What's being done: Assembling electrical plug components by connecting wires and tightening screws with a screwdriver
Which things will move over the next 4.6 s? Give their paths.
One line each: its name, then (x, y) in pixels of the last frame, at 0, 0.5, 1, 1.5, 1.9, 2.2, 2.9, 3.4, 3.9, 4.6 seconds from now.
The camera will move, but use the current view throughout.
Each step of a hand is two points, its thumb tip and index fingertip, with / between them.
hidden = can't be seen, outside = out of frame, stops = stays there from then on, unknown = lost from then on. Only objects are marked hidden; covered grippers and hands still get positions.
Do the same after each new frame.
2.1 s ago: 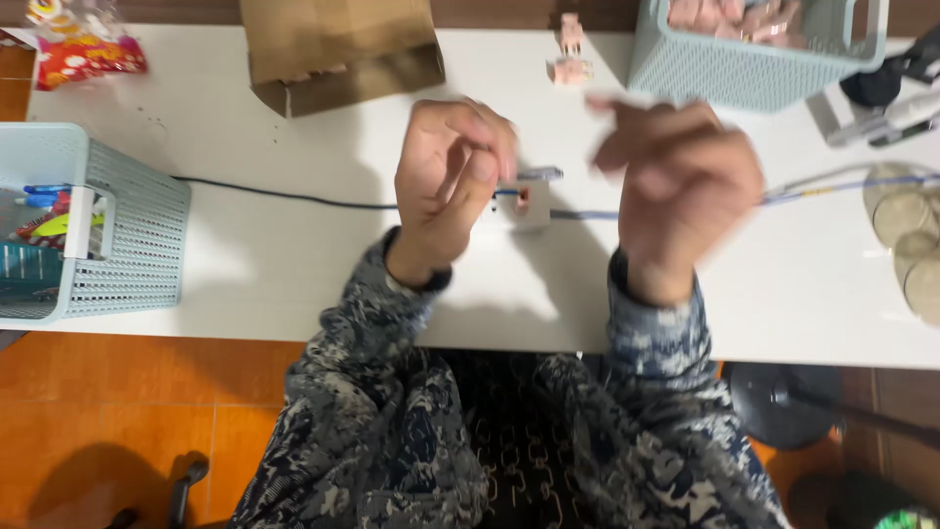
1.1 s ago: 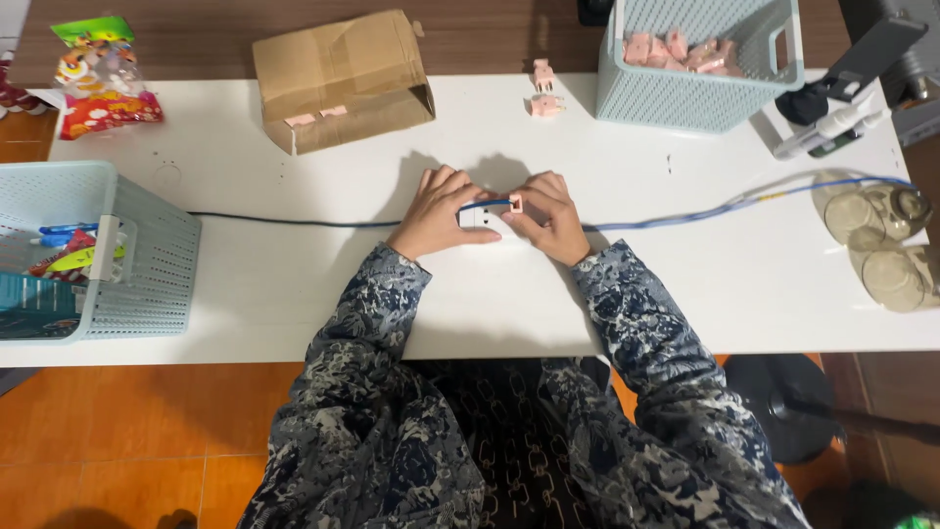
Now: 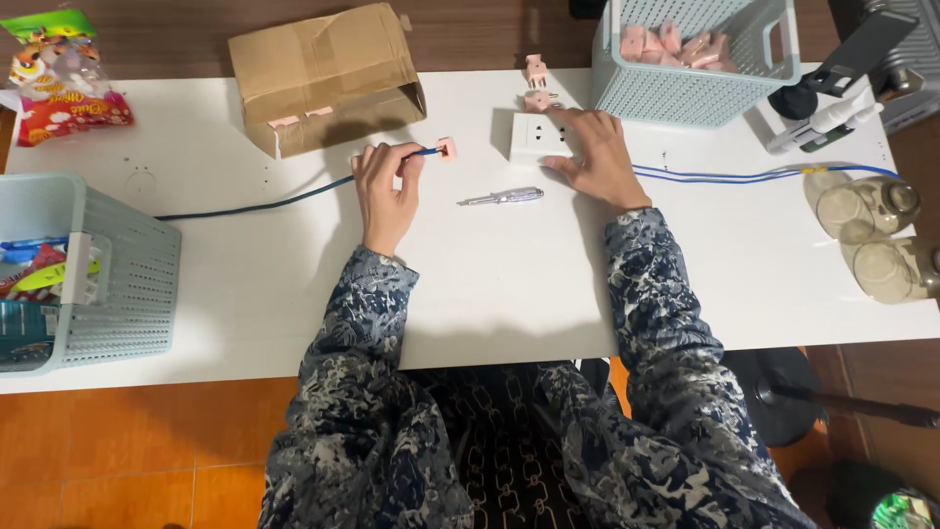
pink plug with dark blue cable: (446, 148) (437, 148) (491, 193) (476, 187) (476, 187) (489, 203) (490, 206) (481, 210) stops
clear-handled tester screwdriver: (502, 197) (502, 182) (525, 161) (496, 183) (516, 146) (537, 153) (518, 166) (490, 177) (489, 193) (496, 195)
left hand: (421, 156)/(423, 155) (410, 153)/(418, 157) (462, 186)/(472, 183) (467, 188)/(473, 181) (475, 197)/(479, 179) (491, 214)/(494, 192) (493, 213)/(489, 198) (491, 222)/(480, 206) (489, 223)/(478, 217) (486, 225)/(473, 215)
right hand: (538, 163)/(549, 111) (508, 187)/(517, 176) (492, 185)/(489, 186) (476, 199)/(484, 179) (515, 164)/(518, 149) (532, 162)/(529, 150) (522, 181)/(516, 155) (479, 191)/(479, 169) (492, 201)/(487, 182) (498, 202)/(489, 176)

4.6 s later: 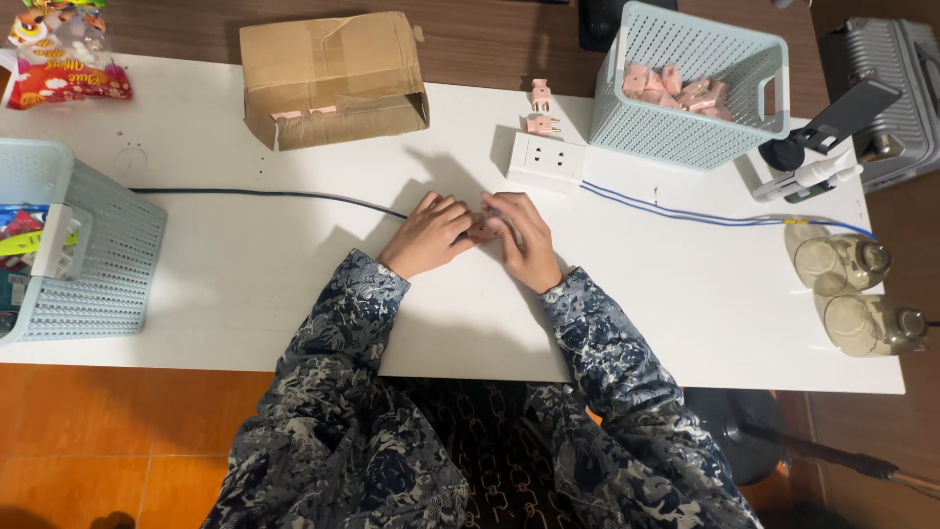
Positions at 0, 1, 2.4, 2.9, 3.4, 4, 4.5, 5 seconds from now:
pink plug with dark blue cable: (477, 228) (475, 230) (474, 217) (431, 175) (429, 175) (467, 215) (475, 228) (474, 229)
clear-handled tester screwdriver: (489, 216) (488, 202) (533, 196) (515, 233) (515, 224) (509, 225) (520, 231) (515, 233)
left hand: (478, 240)/(466, 229) (482, 243)/(474, 225) (467, 209)/(476, 195) (419, 159)/(430, 154) (416, 157)/(428, 155) (463, 197)/(475, 190) (470, 240)/(483, 211) (467, 240)/(481, 204)
right hand: (491, 220)/(484, 195) (487, 206)/(481, 179) (514, 188)/(524, 158) (486, 232)/(478, 225) (478, 222)/(462, 213) (465, 231)/(471, 203) (473, 245)/(479, 219) (477, 248)/(477, 217)

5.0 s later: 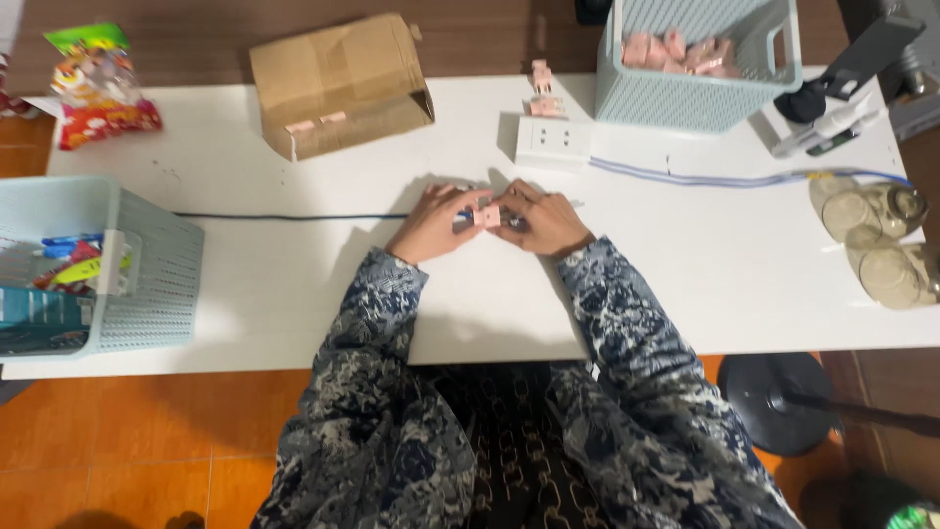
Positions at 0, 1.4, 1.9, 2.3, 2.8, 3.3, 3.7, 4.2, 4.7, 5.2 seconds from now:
clear-handled tester screwdriver: (529, 216) (541, 166) (541, 167) (531, 177) (529, 176) stops
left hand: (482, 228)/(493, 191) (495, 235)/(494, 218) stops
right hand: (493, 234)/(490, 204) (534, 175)/(537, 143) (540, 172)/(544, 138) (539, 173)/(541, 137) (540, 171)/(540, 138) (539, 173)/(541, 138) (538, 174)/(539, 139) (537, 174)/(538, 139) (537, 175)/(536, 140) (526, 172)/(531, 141)

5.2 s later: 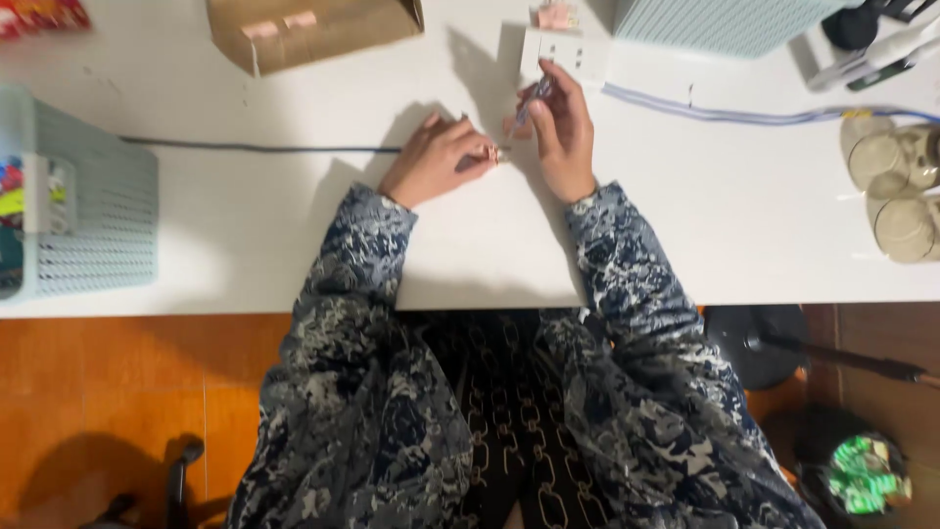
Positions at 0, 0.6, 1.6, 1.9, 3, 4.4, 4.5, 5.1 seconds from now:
clear-handled tester screwdriver: (529, 106) (516, 117) (511, 130) (508, 134) (512, 130) (512, 134) (515, 135) (564, 91)
left hand: (493, 166)/(493, 149) (494, 164)/(487, 149) (494, 173)/(484, 154) (496, 174)/(480, 159) (500, 174)/(481, 159) (503, 174)/(478, 162) (498, 173)/(480, 160) (465, 129)/(460, 115)
right hand: (534, 102)/(542, 63) (527, 115)/(522, 76) (506, 140)/(506, 106) (505, 143)/(502, 109) (507, 136)/(507, 107) (506, 141)/(508, 111) (503, 140)/(513, 110) (559, 100)/(564, 61)

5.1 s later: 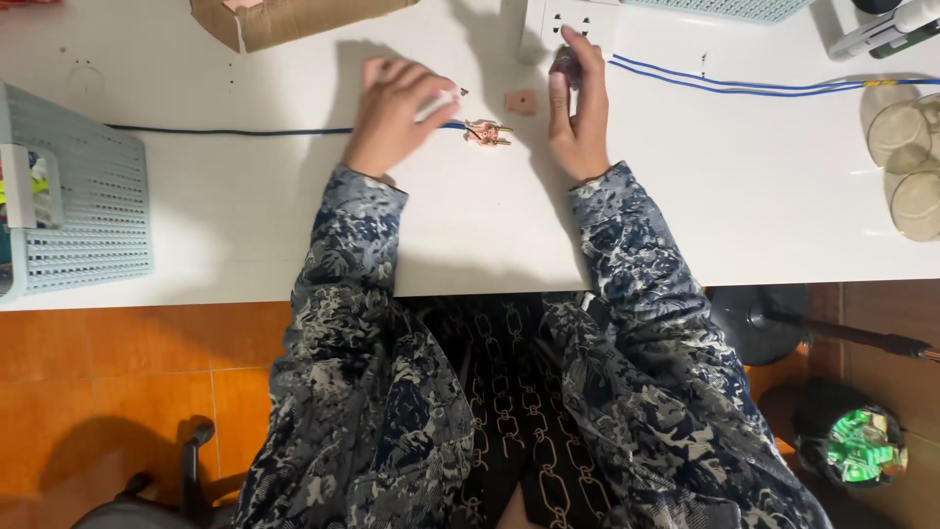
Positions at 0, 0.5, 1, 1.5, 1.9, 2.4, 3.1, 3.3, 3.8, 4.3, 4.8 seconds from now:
clear-handled tester screwdriver: (566, 65) (547, 100) (524, 125) (523, 127) (522, 126) (520, 127) (519, 129) (516, 128) (517, 127) (513, 129) (525, 102)
left hand: (461, 107)/(455, 91) (458, 104)/(461, 90) (472, 145)/(475, 142) (472, 149)/(471, 145) (471, 149)/(470, 148) (473, 149)/(472, 148) (472, 151)/(471, 149) (472, 150)/(470, 148) (474, 151)/(473, 149) (476, 155)/(476, 145) (481, 141)/(471, 135)
right hand: (560, 74)/(565, 31) (514, 102)/(514, 96) (491, 136)/(493, 126) (495, 140)/(494, 122) (493, 140)/(492, 125) (498, 140)/(493, 118) (497, 144)/(495, 124) (495, 144)/(494, 125) (496, 143)/(495, 122) (488, 146)/(496, 124) (506, 107)/(507, 95)

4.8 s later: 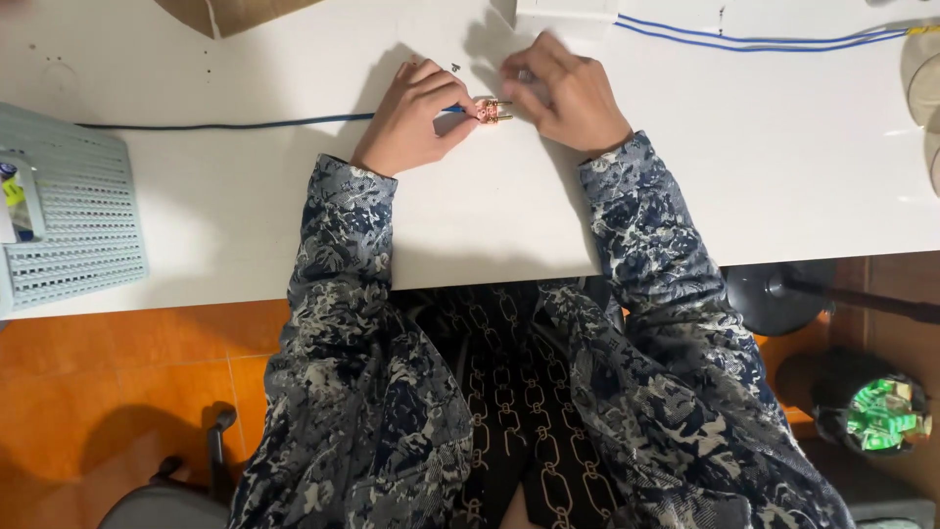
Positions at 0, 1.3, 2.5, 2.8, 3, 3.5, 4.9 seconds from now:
clear-handled tester screwdriver: (526, 76) (519, 71) (505, 81) (504, 84) (506, 81) (506, 82) (555, 87)
left hand: (480, 121)/(470, 116) (483, 117)/(489, 106) (477, 127)/(479, 119) (479, 129)/(475, 118) (477, 128)/(475, 119) (476, 130)/(473, 122) (478, 129)/(475, 105)
right hand: (505, 83)/(507, 70) (512, 71)/(514, 25) (488, 83)/(488, 44) (485, 97)/(488, 49) (502, 86)/(496, 40) (500, 89)/(495, 55) (506, 100)/(509, 99)

